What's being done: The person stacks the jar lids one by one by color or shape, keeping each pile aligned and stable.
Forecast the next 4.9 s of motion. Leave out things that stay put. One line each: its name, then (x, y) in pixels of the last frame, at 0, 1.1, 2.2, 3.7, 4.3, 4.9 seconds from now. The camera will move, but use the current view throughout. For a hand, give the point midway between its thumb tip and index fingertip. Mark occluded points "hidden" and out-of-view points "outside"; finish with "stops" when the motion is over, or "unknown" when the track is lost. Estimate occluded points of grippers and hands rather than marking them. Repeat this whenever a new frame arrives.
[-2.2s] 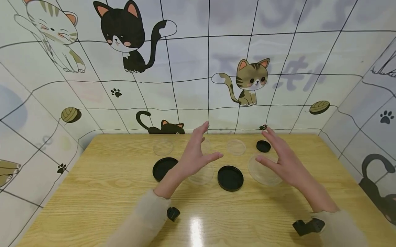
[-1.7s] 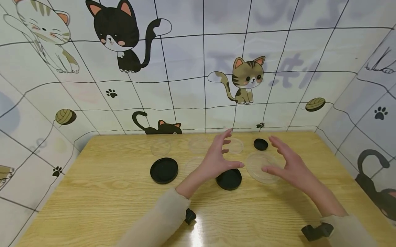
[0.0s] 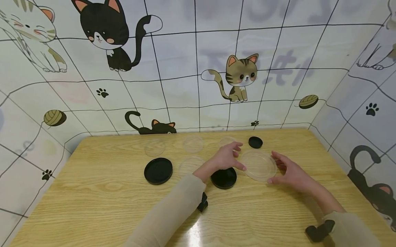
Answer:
large clear plastic lid: (259, 165) (258, 165) (257, 158) (194, 188) (174, 205) (166, 208)
left hand: (247, 156) (249, 161) (246, 154) (182, 189) (161, 208) (154, 210)
right hand: (272, 166) (271, 167) (271, 160) (210, 187) (189, 202) (184, 204)

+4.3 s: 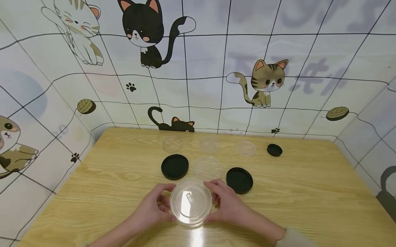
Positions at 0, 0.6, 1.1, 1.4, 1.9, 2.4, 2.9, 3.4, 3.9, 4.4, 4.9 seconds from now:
large clear plastic lid: (191, 202) (183, 204) stops
left hand: (178, 203) (170, 204) (170, 205) (170, 205) (168, 198) (175, 182) (194, 179) (204, 173) (203, 164) (205, 159) (207, 156)
right hand: (205, 201) (199, 202) (199, 202) (198, 202) (202, 202) (215, 191) (229, 178) (231, 173) (228, 164) (223, 162) (223, 162)

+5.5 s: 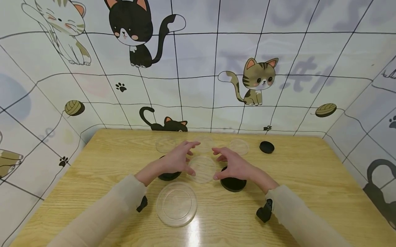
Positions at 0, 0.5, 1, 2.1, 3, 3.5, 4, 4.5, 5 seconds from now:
medium clear plastic lid: (202, 169) (202, 169) (202, 169) (203, 169) (206, 170) (200, 180) (184, 194) (176, 199) (175, 203)
left hand: (200, 158) (201, 161) (200, 163) (198, 165) (199, 166) (193, 179) (177, 193) (169, 199) (168, 202)
right hand: (215, 162) (215, 165) (216, 168) (214, 167) (220, 168) (214, 177) (197, 191) (188, 197) (186, 200)

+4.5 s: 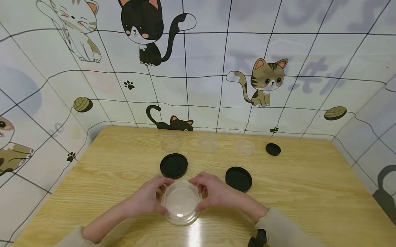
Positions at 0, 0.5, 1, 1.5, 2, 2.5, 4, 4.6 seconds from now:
left hand: (175, 198) (173, 201) (173, 201) (178, 195) (187, 184) (195, 176) (210, 136) (207, 137)
right hand: (194, 196) (192, 199) (191, 199) (195, 193) (209, 186) (224, 175) (238, 141) (225, 143)

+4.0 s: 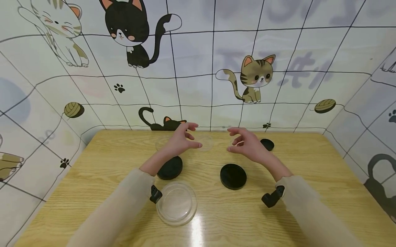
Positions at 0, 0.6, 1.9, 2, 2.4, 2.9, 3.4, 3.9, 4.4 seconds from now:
small clear plastic lid: (204, 143) (204, 143) (204, 144) (204, 145) (205, 146) (205, 149) (197, 162) (183, 179) (175, 194)
left hand: (202, 135) (200, 136) (201, 144) (201, 146) (202, 147) (201, 149) (191, 163) (177, 181) (170, 196)
right hand: (230, 139) (218, 141) (214, 146) (214, 146) (214, 147) (215, 150) (208, 162) (195, 178) (187, 193)

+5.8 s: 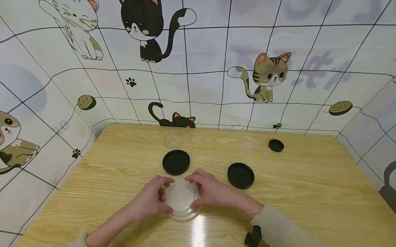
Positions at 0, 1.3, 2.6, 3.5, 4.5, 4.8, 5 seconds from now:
left hand: (175, 196) (175, 156) (178, 141) (167, 136) (165, 138) (166, 139) (167, 140)
right hand: (190, 194) (200, 155) (204, 147) (192, 142) (186, 139) stops

